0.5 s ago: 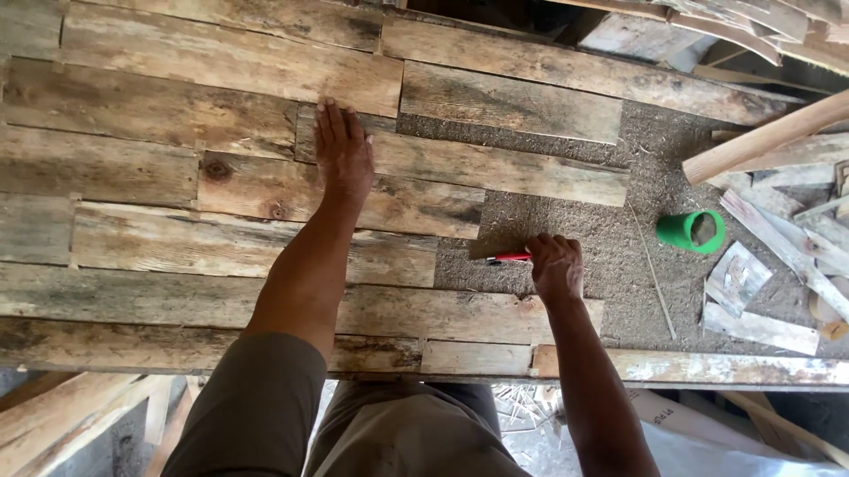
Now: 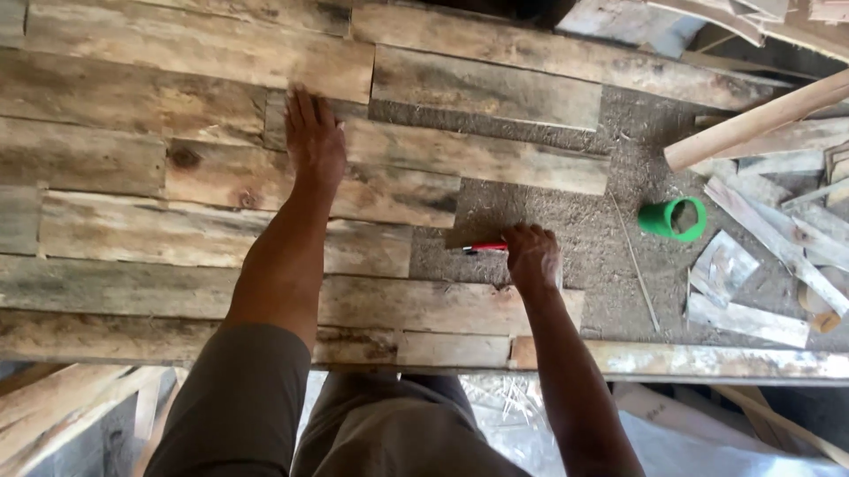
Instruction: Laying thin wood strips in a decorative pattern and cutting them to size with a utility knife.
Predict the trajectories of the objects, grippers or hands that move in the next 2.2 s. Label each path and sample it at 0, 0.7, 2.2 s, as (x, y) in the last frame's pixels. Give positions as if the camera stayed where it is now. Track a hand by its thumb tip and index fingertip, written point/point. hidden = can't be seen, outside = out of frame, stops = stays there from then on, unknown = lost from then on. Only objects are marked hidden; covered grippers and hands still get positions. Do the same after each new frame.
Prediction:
red utility knife: (491, 246) (448, 230) (369, 107)
left hand: (344, 128)/(319, 96) (340, 140)/(333, 109) (338, 148)/(342, 110)
right hand: (509, 241)/(506, 241) (444, 245)/(452, 241) (366, 151)/(377, 98)

